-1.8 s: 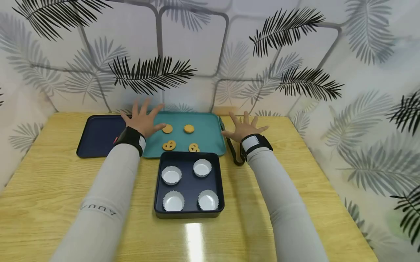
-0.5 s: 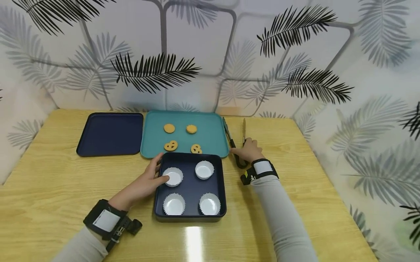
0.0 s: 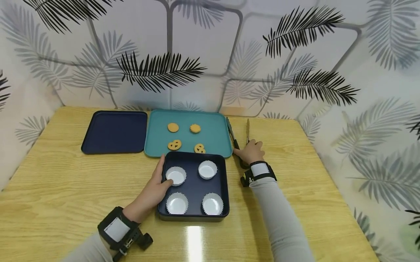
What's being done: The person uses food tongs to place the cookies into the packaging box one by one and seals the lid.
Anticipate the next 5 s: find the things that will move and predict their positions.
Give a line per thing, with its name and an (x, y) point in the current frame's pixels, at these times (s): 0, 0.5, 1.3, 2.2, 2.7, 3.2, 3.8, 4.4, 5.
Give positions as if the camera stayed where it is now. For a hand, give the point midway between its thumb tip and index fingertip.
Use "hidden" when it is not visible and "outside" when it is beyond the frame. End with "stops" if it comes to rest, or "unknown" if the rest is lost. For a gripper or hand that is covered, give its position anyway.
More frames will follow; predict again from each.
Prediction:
metal tongs with black handles: (240, 141) (242, 141) (226, 133) (210, 137) (209, 139) (210, 139) (215, 137) (213, 153) (206, 175)
round cookie: (195, 128) (195, 128) (195, 128) (195, 128) (195, 128) (195, 131) (198, 126) (190, 142) (179, 170)
right hand: (241, 144) (244, 146) (233, 144) (221, 148) (218, 144) (220, 143) (223, 142) (226, 157) (219, 174)

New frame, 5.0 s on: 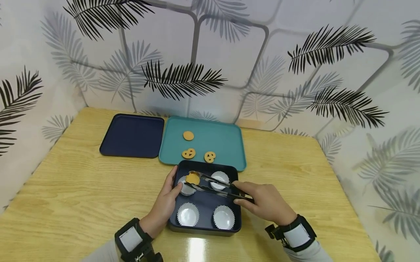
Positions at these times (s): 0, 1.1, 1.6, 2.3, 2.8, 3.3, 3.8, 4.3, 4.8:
metal tongs with black handles: (220, 187) (218, 188) (219, 189) (229, 159) (222, 150) (214, 144) (204, 141) stops
right hand: (233, 187) (231, 188) (233, 189) (239, 165) (233, 153) (224, 147) (215, 144) stops

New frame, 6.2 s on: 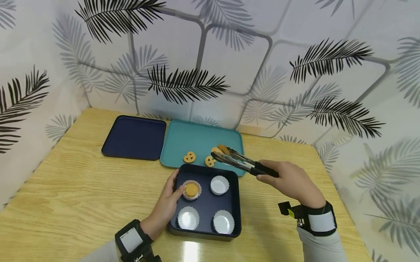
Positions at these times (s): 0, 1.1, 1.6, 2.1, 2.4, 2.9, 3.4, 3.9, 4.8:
metal tongs with black handles: (244, 163) (250, 186) (249, 186) (248, 186) (249, 184) (248, 171) (244, 165) (239, 165) (235, 161)
round cookie: (217, 151) (219, 188) stops
right hand: (255, 165) (261, 187) (260, 187) (259, 187) (259, 185) (259, 174) (254, 168) (249, 169) (244, 165)

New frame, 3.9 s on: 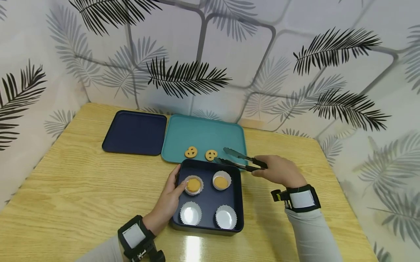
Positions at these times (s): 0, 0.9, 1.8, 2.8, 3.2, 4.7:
metal tongs with black handles: (241, 160) (236, 156) (239, 159) (246, 156) (248, 173) (230, 210)
pretzel-shaped cookie: (211, 155) (213, 149) (216, 150) (220, 145) (213, 161) (196, 209)
right hand: (251, 164) (246, 160) (248, 162) (255, 160) (258, 175) (243, 205)

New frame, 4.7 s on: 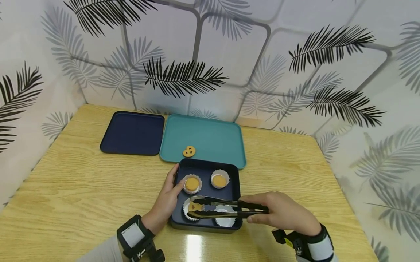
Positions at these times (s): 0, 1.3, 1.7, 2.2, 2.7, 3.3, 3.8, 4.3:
metal tongs with black handles: (228, 208) (225, 157) (220, 151) (213, 153) (212, 153) (213, 154) (213, 154) (222, 152)
pretzel-shaped cookie: (189, 151) (189, 151) (189, 151) (189, 151) (189, 149) (189, 150) (189, 149) (196, 144)
right hand: (241, 203) (237, 161) (232, 153) (226, 154) (224, 154) (225, 155) (225, 155) (233, 155)

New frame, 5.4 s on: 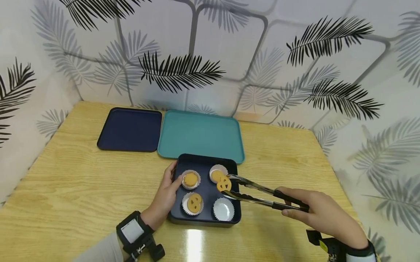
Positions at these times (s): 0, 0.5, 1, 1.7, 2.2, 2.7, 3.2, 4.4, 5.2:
metal tongs with black handles: (265, 195) (271, 213) (270, 212) (261, 205) (261, 190) (265, 171) (256, 152) (251, 153) (252, 155)
pretzel-shaped cookie: (224, 184) (230, 200) (221, 208) stops
right hand: (274, 194) (281, 211) (278, 211) (269, 204) (269, 192) (267, 178) (258, 162) (252, 159) (238, 168)

